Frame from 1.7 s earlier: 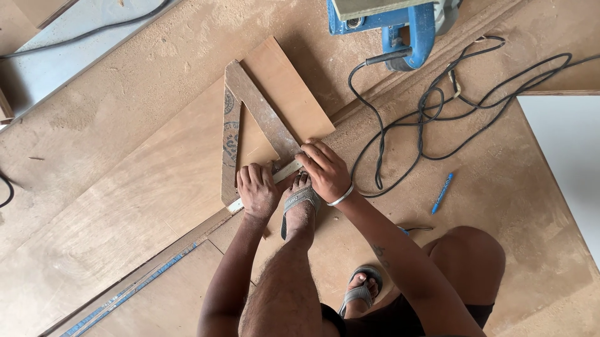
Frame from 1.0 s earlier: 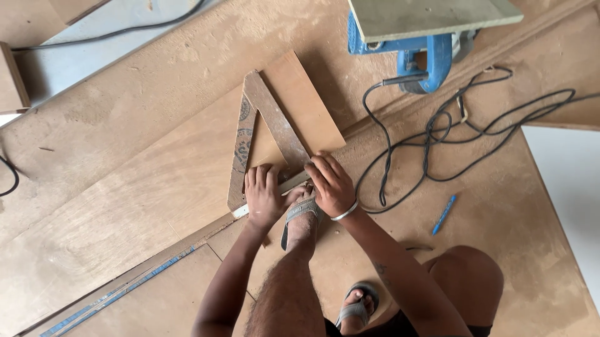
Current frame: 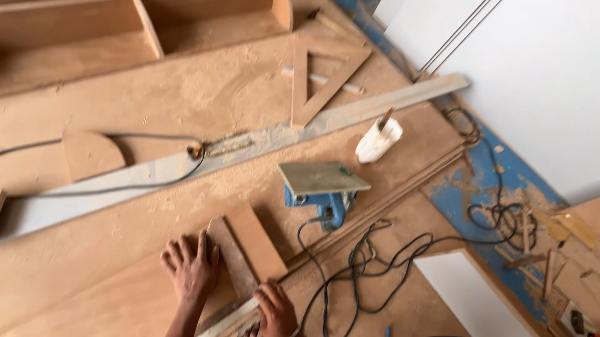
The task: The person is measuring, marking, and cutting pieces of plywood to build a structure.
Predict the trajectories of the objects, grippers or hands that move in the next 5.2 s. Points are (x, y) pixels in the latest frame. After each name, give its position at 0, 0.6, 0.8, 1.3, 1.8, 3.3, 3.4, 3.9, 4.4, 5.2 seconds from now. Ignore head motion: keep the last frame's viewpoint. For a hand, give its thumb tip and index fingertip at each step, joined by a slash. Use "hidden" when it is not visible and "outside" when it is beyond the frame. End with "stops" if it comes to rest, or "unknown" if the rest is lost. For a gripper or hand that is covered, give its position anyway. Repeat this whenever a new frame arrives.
triangular wooden set square with white edge: (228, 271) (224, 267) (220, 267) (217, 291) (222, 296) (221, 266) (222, 265) (221, 266) (217, 274) (218, 289)
blue circular saw with green base plate: (321, 190) (321, 190) (321, 190) (309, 202) (338, 228) (309, 304) (310, 307) (317, 307) (308, 292) (268, 287)
left hand: (216, 249)/(201, 230) (215, 243)/(197, 224) (213, 242)/(196, 223) (212, 262)/(197, 244) (214, 267)/(198, 250) (212, 237)/(191, 220) (212, 237)/(190, 220) (211, 239)/(189, 223) (211, 244)/(189, 229) (208, 261)/(190, 246)
right hand: (259, 307)/(257, 293) (255, 300)/(255, 288) (267, 290)/(264, 279) (339, 228)/(325, 225) (382, 253)/(378, 245) (315, 307)/(322, 310) (315, 309)/(323, 312) (316, 302)/(320, 302) (313, 305)/(317, 302) (299, 321)/(304, 321)

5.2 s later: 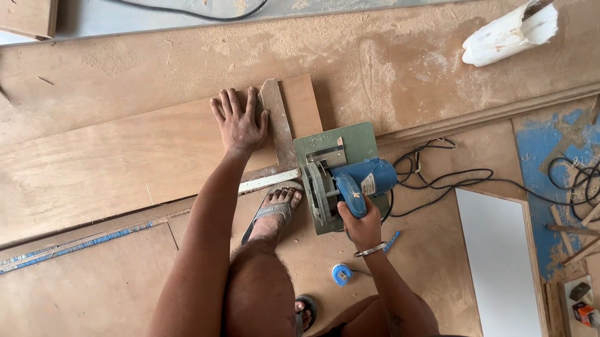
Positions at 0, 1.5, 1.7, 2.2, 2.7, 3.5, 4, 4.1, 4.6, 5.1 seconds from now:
blue circular saw with green base plate: (345, 180) (334, 129) (331, 119) (325, 93) (322, 66) (390, 76) (404, 97) stops
small plywood offcut with white face: hidden hidden hidden hidden hidden (307, 115) (307, 115) (308, 114) (325, 120) (315, 117)
right hand: (340, 204)/(343, 206) (325, 149)/(328, 153) (321, 138)/(325, 143) (316, 111)/(320, 117) (312, 84)/(316, 89) (403, 112)/(398, 117) (331, 150)/(338, 142) (310, 158)/(317, 141) (323, 159)/(323, 146) (335, 158)/(316, 150)

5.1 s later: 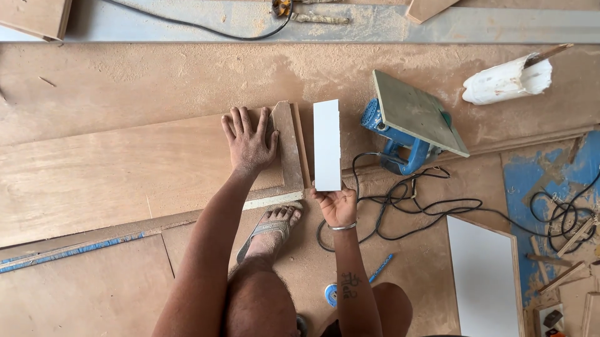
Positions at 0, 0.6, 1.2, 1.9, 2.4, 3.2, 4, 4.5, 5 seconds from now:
triangular wooden set square with white edge: (277, 162) (280, 167) (286, 167) (270, 142) (253, 137) (204, 108) stops
long plywood board with white underside: (150, 174) (150, 174) (150, 174) (150, 174) (141, 195) (103, 202) (98, 233) (154, 169) (155, 157)
left hand: (275, 131)/(264, 106) (277, 138)/(263, 110) (251, 197)/(266, 191) (244, 186)/(249, 163) (227, 177)/(238, 162) (258, 172)/(256, 137) (212, 270)/(251, 205) (204, 174)/(246, 147) (200, 170)/(232, 133)
right hand: (343, 186)/(325, 177) (314, 184)/(319, 177) (297, 238)/(301, 230) (305, 227)/(304, 222) (294, 199)/(289, 203) (301, 194)/(299, 210) (306, 213)/(305, 233) (346, 205)/(340, 212) (287, 266)/(285, 266)

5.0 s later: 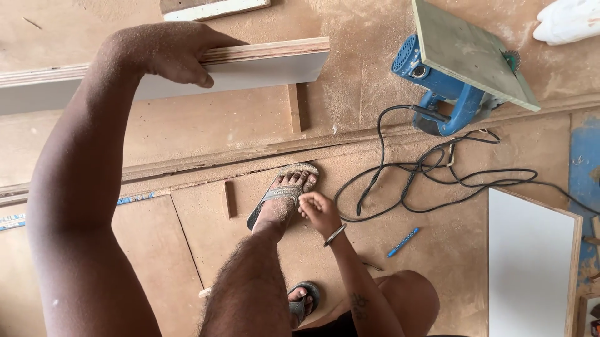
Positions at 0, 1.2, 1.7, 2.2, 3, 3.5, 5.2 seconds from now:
long plywood board with white underside: (159, 75) (182, 73) (170, 73) (170, 74) (172, 76) (166, 81) (131, 58)
left hand: (206, 88)/(242, 46) (216, 87)/(245, 41) (215, 87)/(243, 39) (217, 88)/(243, 39) (216, 91)/(242, 40) (220, 92)/(247, 43) (275, 10)/(278, 0)
right hand: (301, 203)/(299, 203) (304, 220)/(303, 208) (303, 222)/(302, 213) (302, 222)/(303, 212) (302, 221)/(303, 212) (303, 222)/(304, 212) (343, 245)/(335, 213)

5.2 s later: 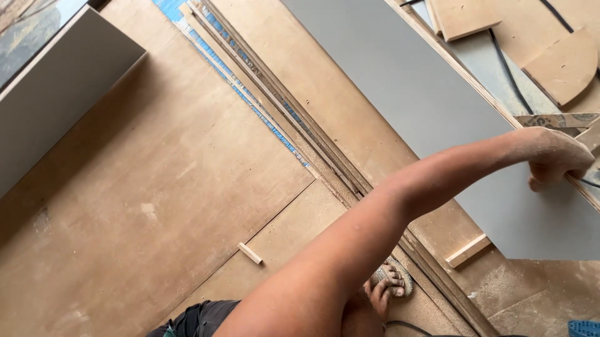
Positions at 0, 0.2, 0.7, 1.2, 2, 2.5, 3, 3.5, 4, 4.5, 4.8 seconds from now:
blue circular saw with green base plate: (586, 329) (586, 329) (586, 329) (586, 329) (586, 329) (586, 329) outside outside outside outside outside
long plywood board with white underside: (431, 98) (423, 101) (449, 136) (451, 144) (418, 165) (424, 189) stops
left hand: (531, 176)/(544, 176) (523, 179)/(535, 175) (513, 195)/(539, 188) (489, 192)/(487, 199) (405, 236)/(433, 244) (409, 255)/(433, 250) outside/(588, 259) (599, 318)/(562, 334) outside (568, 315)/(547, 304) (563, 309)/(551, 312)
right hand: (348, 334)/(371, 307) outside/(357, 309) (327, 294)/(341, 270) (335, 284)/(356, 268) (361, 279)/(371, 271) outside outside outside outside outside outside

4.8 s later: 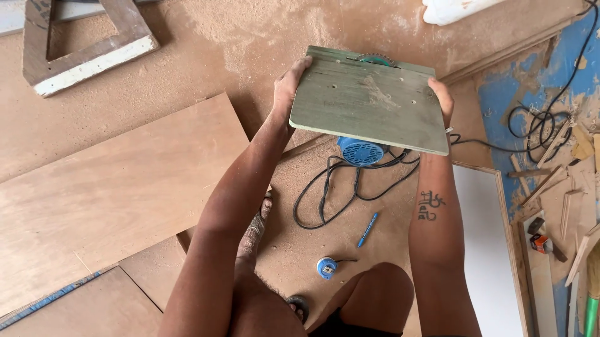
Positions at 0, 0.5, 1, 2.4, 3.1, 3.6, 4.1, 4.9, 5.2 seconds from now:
triangular wooden set square with white edge: (82, 37) (82, 37) (82, 37) (69, 69) (212, 168) (221, 158) (216, 157) (207, 163) (199, 170)
blue circular saw with green base plate: (369, 103) (370, 104) (365, 101) (332, 79) (325, 76) (328, 81) (332, 83) (317, 81) (346, 104)
left hand: (305, 59)/(312, 63) (304, 65)/(305, 82) (293, 69)/(301, 77) (127, 61)/(133, 52) (233, 213)/(223, 191) (236, 206)/(227, 184) (233, 206)/(225, 183) (202, 133)/(163, 113) (205, 133)/(172, 109)
right hand: (434, 78)/(414, 75) (434, 73)/(420, 73) (435, 70)/(419, 72) (390, 87)/(372, 89) (375, 79)/(346, 86) (374, 80)/(346, 87) (378, 80)/(350, 89) (347, 117)/(328, 118) (390, 134)/(389, 117)

